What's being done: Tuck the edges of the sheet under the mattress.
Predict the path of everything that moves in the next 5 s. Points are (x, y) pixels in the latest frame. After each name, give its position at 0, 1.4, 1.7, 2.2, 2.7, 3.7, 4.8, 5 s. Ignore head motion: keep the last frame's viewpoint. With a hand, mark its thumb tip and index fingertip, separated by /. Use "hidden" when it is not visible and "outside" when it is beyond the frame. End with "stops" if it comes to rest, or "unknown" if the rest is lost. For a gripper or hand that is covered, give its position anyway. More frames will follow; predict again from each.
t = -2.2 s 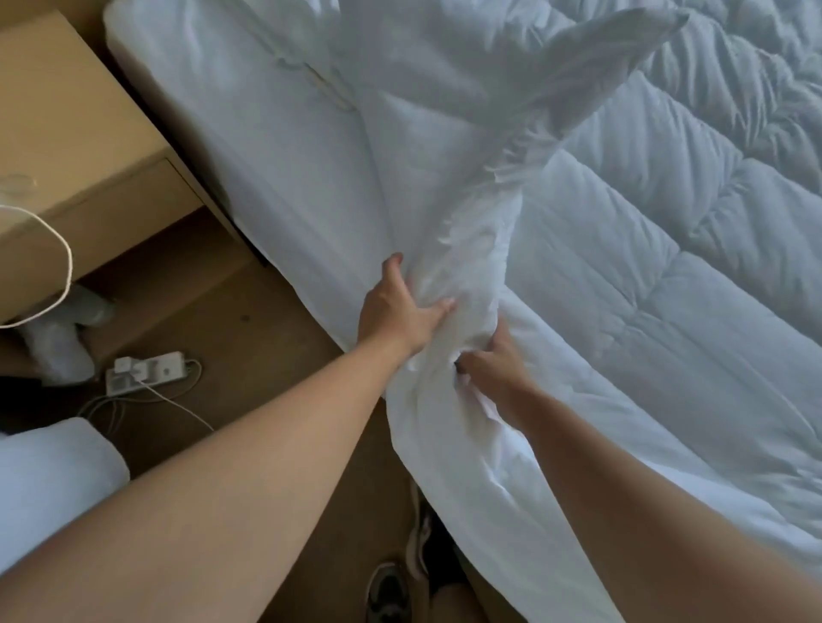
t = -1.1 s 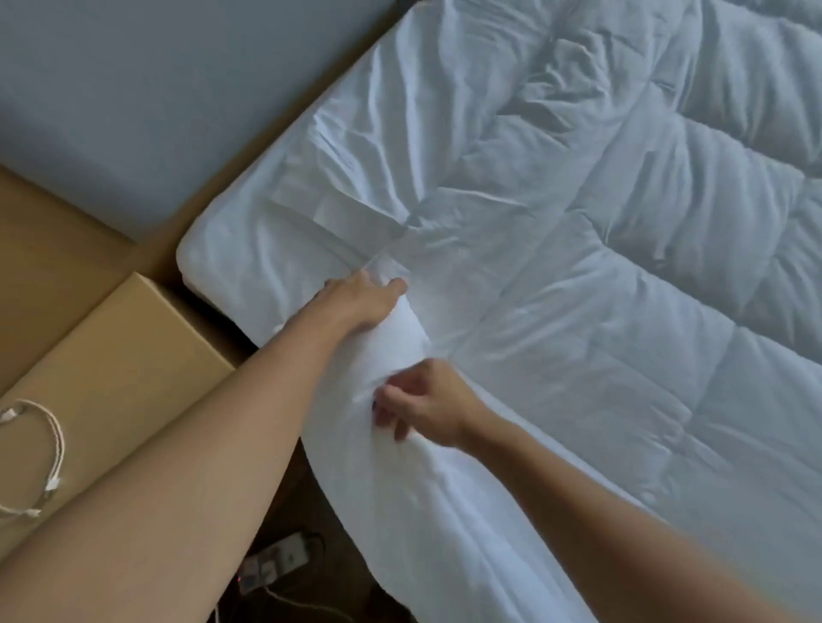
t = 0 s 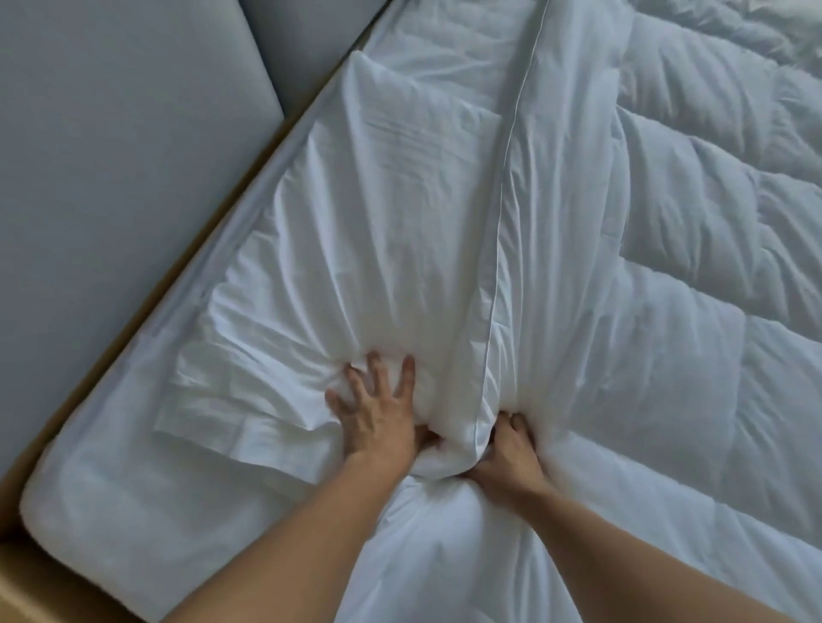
white quilted duvet: (655, 321) (693, 382) (680, 383) (669, 365) (618, 356) hidden hidden hidden
white sheet with orange lettering: (353, 257) (366, 262) (393, 271) (379, 274) (372, 275) (288, 250) (283, 312) (285, 311)
left hand: (434, 419)/(404, 351) (473, 361)/(474, 341) (343, 254)/(338, 248) (355, 313)/(386, 267) (276, 287)/(250, 301) (272, 339)/(238, 356) unknown
right hand: (445, 460)/(479, 422) (539, 360)/(539, 317) (544, 375)/(560, 354) (501, 369)/(528, 344) (516, 362)/(536, 345) (289, 279)/(305, 285) unknown

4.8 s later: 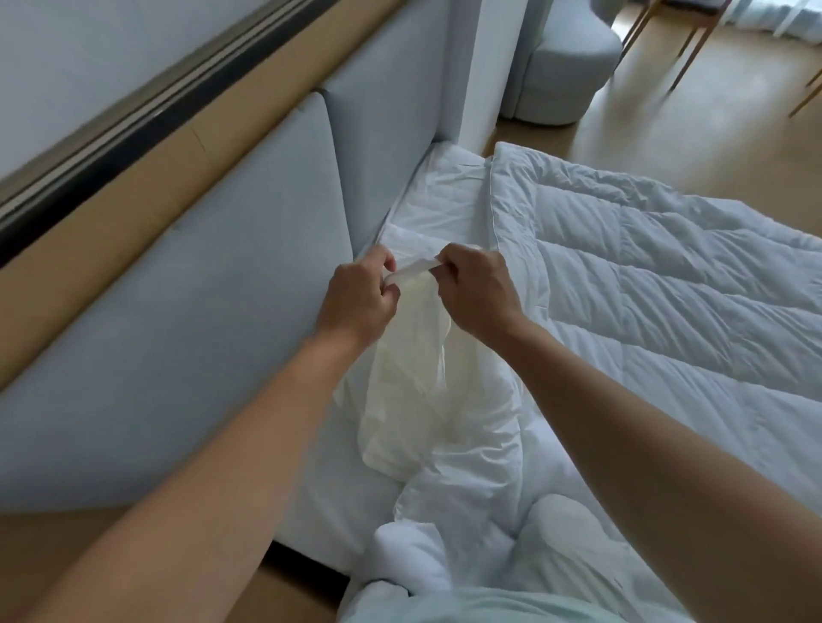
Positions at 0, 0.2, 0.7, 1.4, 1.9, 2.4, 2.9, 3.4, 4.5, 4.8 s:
white sheet with orange lettering: (417, 347) (418, 348) (445, 319) (431, 307) (427, 334) (459, 340) (428, 335) (417, 331) (425, 359) (429, 366)
left hand: (384, 284)/(389, 273) (370, 281)/(366, 276) (430, 322)/(411, 310) (331, 178)/(345, 191) (319, 232)/(308, 216) (449, 287)/(419, 314) (395, 177)/(402, 185) (247, 137)/(255, 133) (419, 247)/(435, 260) (386, 185)/(410, 211)
right hand: (443, 264)/(454, 285) (426, 268)/(444, 284) (485, 218)/(486, 239) (513, 214)/(512, 239) (448, 164)/(451, 175) (440, 161)/(449, 175) (420, 296)/(430, 280) (394, 246)/(403, 263) (391, 190)/(417, 215) (419, 288)/(445, 278)

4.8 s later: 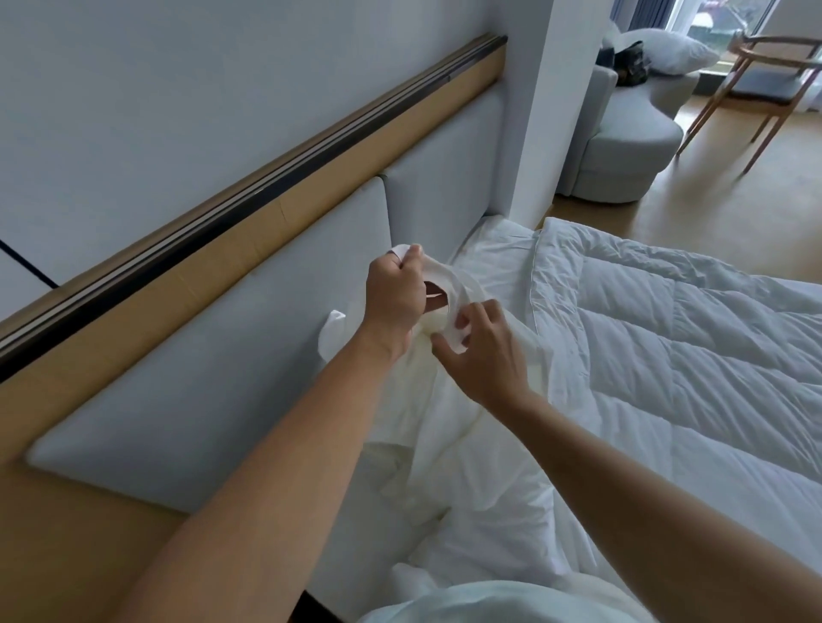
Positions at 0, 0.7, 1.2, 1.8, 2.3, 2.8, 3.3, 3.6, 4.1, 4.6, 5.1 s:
white sheet with orange lettering: (437, 405) (419, 369) (429, 361) (454, 367) (439, 370) (438, 393) (428, 415) (413, 410) (434, 362) (414, 367) (421, 374)
left hand: (411, 248)/(430, 270) (278, 205)/(291, 207) (271, 238)/(286, 237) (420, 276)/(423, 296) (284, 235)/(295, 248) (423, 283)/(404, 274) (441, 281)/(424, 302) (434, 284)/(425, 257) (377, 311)/(376, 330) (385, 249)/(385, 256) (417, 337)/(408, 304)
right hand: (435, 336)/(460, 329) (504, 327)/(504, 339) (464, 242)/(467, 256) (446, 211)/(469, 214) (523, 185)/(532, 195) (421, 220)/(431, 227) (389, 344)/(413, 325) (404, 318)/(387, 318) (434, 228)/(415, 231) (379, 306)/(383, 278) (413, 280)/(400, 282)

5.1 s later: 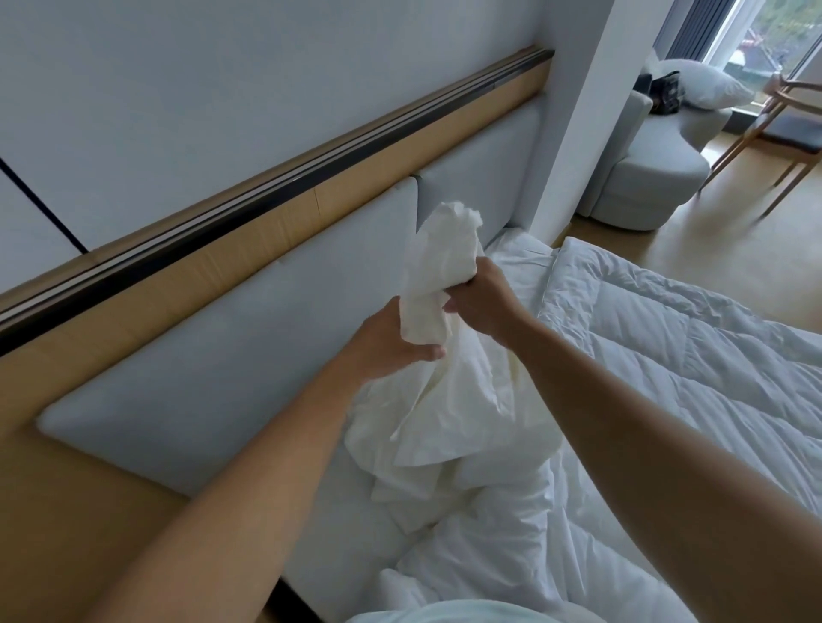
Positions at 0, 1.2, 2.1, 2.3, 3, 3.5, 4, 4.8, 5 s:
white sheet with orange lettering: (443, 385) (407, 339) (424, 356) (432, 310) (393, 363) (380, 391) (397, 317) (411, 376) (411, 390)
left hand: (444, 348)/(437, 312) (363, 198)/(362, 224) (403, 281)/(400, 280) (359, 229)/(352, 265) (337, 151)/(336, 174) (372, 214)/(347, 196) (331, 206)/(335, 192) (337, 208)/(350, 241) (329, 205)/(342, 235)
right hand: (446, 289)/(434, 290) (426, 141)/(417, 149) (396, 129)/(394, 145) (435, 29)/(419, 40) (386, 219)/(401, 236) (386, 217)/(364, 208) (417, 30)/(391, 47) (515, 224)/(493, 239) (508, 266)/(513, 274)

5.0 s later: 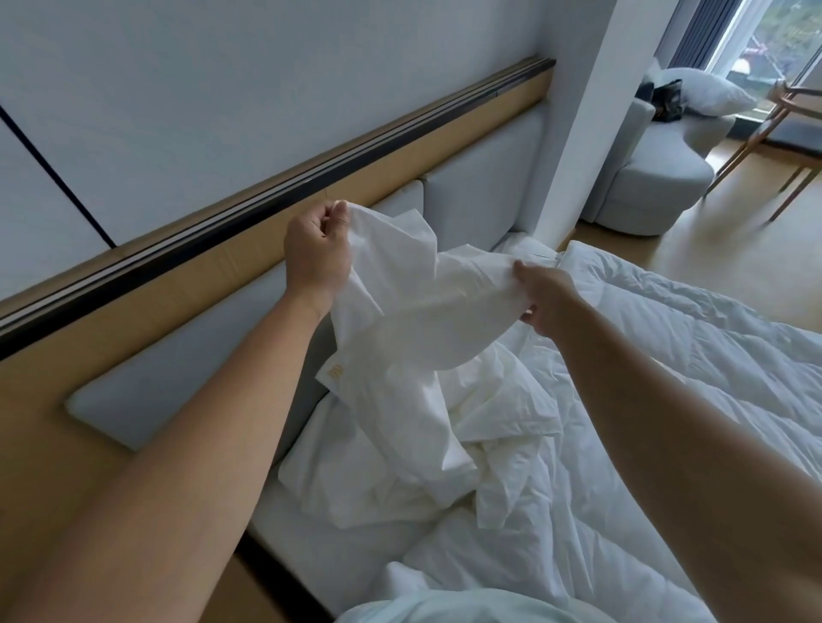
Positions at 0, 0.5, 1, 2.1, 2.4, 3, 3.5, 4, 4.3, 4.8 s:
white sheet with orange lettering: (417, 379) (407, 419) (416, 418) (419, 408) (426, 416) (416, 417) (415, 416) (415, 414) (414, 410) (411, 408)
left hand: (341, 201)/(353, 229) (382, 238)/(378, 208) (410, 286)/(430, 282) (426, 330)/(467, 312) (485, 331)/(449, 318) (449, 300)/(426, 279) (437, 272)/(420, 252) (433, 258)/(418, 244) (428, 251)/(413, 255) (437, 257)/(437, 255)
right hand: (510, 261)/(515, 269) (381, 399)/(394, 381) (431, 327)/(430, 327) (498, 294)/(490, 305) (467, 268)/(463, 319) (449, 361)/(439, 303) (446, 370)/(443, 320) (451, 389)/(440, 380) (495, 386)/(487, 381) (449, 344)/(426, 332)

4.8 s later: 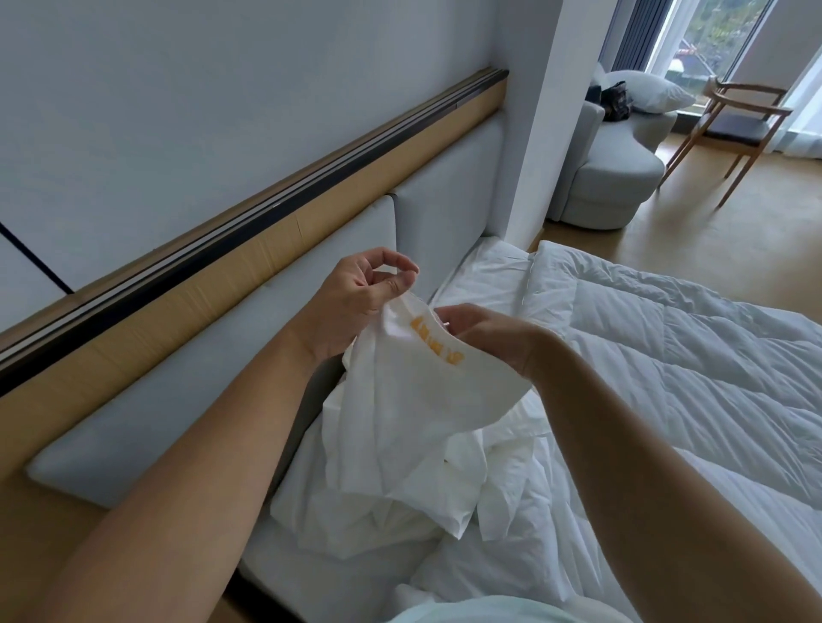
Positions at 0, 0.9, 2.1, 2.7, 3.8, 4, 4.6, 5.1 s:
white sheet with orange lettering: (405, 430) (403, 449) (404, 437) (411, 433) (408, 436) (406, 433) (404, 432) (399, 434)
left hand: (416, 274)/(416, 273) (422, 396)/(437, 387) (431, 324)/(435, 348) (430, 352)/(446, 359) (447, 329)/(438, 341) (439, 406)/(452, 372) (439, 378)/(451, 372) (440, 326)/(446, 344)
right hand: (436, 360)/(412, 351) (439, 345)/(441, 372) (437, 343)/(425, 369) (450, 353)/(441, 357) (438, 382)/(432, 373) (450, 340)/(441, 355) (464, 310)/(455, 339) (434, 398)/(428, 373)

